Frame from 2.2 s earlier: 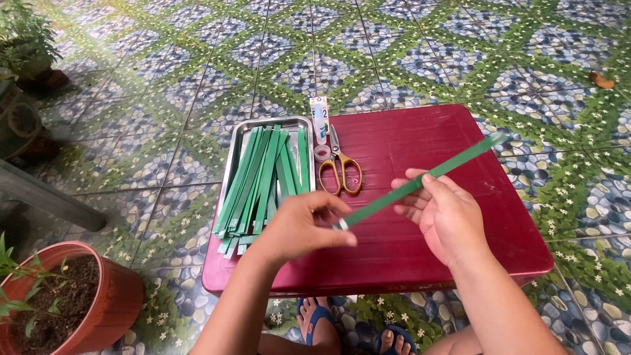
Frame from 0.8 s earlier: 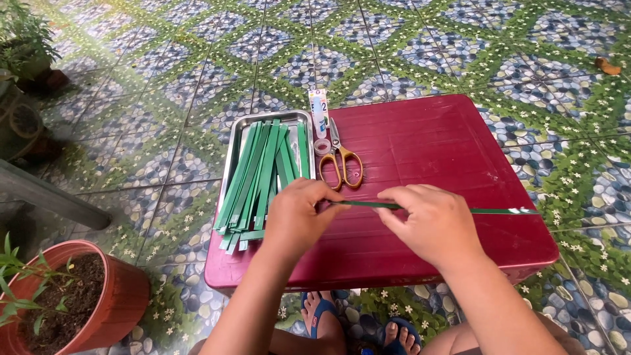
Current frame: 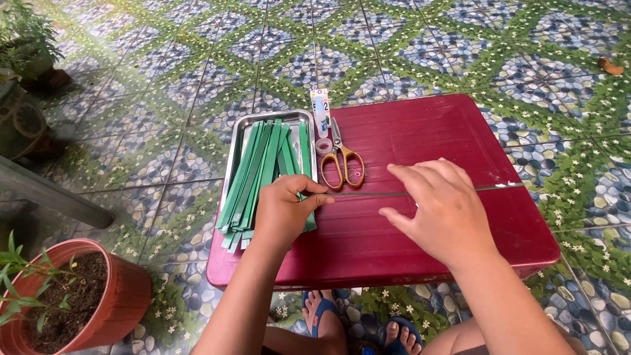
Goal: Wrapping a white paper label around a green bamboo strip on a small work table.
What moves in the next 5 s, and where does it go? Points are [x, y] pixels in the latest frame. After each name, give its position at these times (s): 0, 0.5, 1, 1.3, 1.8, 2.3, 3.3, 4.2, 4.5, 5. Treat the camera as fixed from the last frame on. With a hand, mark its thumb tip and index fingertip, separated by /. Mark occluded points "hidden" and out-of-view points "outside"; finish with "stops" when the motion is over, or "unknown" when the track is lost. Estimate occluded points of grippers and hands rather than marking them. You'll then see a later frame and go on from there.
green bamboo strip: [408, 193] [419, 201] [427, 208] [432, 209] [426, 204] [421, 203] [415, 199] [411, 198] [413, 197] [404, 194]
left hand: [329, 197]/[325, 188] [346, 205]/[340, 193] [360, 213]/[354, 203] [359, 213]/[354, 203] [344, 206]/[339, 195] [336, 203]/[331, 194] [356, 204]/[347, 203] [364, 207]/[359, 210] [365, 205]/[363, 209] [361, 204]/[357, 207]
right hand: [387, 211]/[389, 170] [380, 204]/[383, 202] [369, 208]/[370, 211] [375, 206]/[375, 211] [387, 201]/[387, 206] [392, 200]/[391, 204] [395, 200]/[396, 202] [383, 199]/[385, 203] [386, 195]/[386, 201] [379, 197]/[382, 199]

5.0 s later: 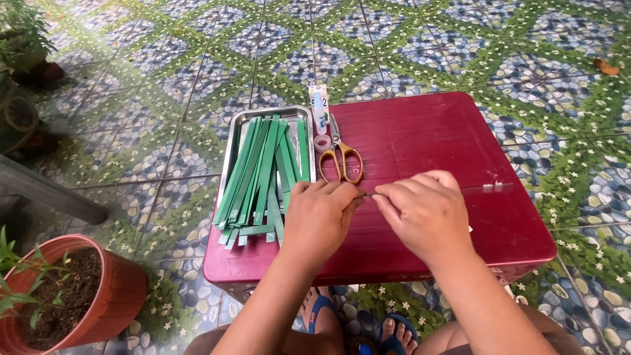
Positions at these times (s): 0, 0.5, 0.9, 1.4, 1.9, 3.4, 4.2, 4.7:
green bamboo strip: [404, 191] [389, 186] [383, 183] [375, 184] [381, 189] [374, 198] [377, 187] [381, 186]
left hand: [361, 201]/[357, 204] [324, 192]/[322, 184] [319, 190]/[314, 184] [311, 187]/[304, 183] [334, 194]/[329, 186] [357, 205]/[346, 211] [317, 190]/[317, 184] [325, 190]/[317, 184]
right hand: [379, 194]/[382, 195] [407, 185]/[408, 185] [418, 184]/[417, 183] [438, 185]/[432, 181] [404, 191]/[404, 181] [377, 197]/[378, 201] [403, 191]/[402, 182] [401, 191]/[403, 181]

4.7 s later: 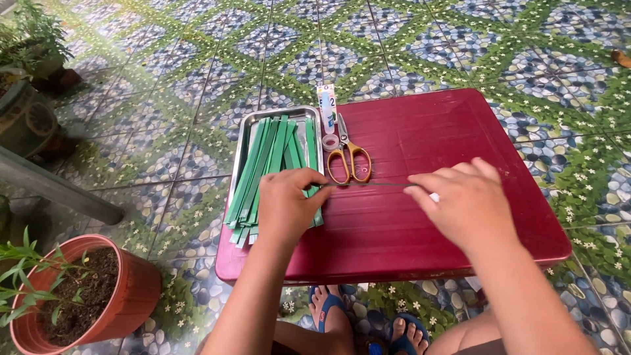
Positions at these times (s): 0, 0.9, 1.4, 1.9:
green bamboo strip: [388, 184] [407, 194] [420, 196] [423, 198]
right hand: [408, 189]/[410, 180] [401, 197]/[400, 190] [398, 196]/[398, 193] [396, 198]/[396, 189]

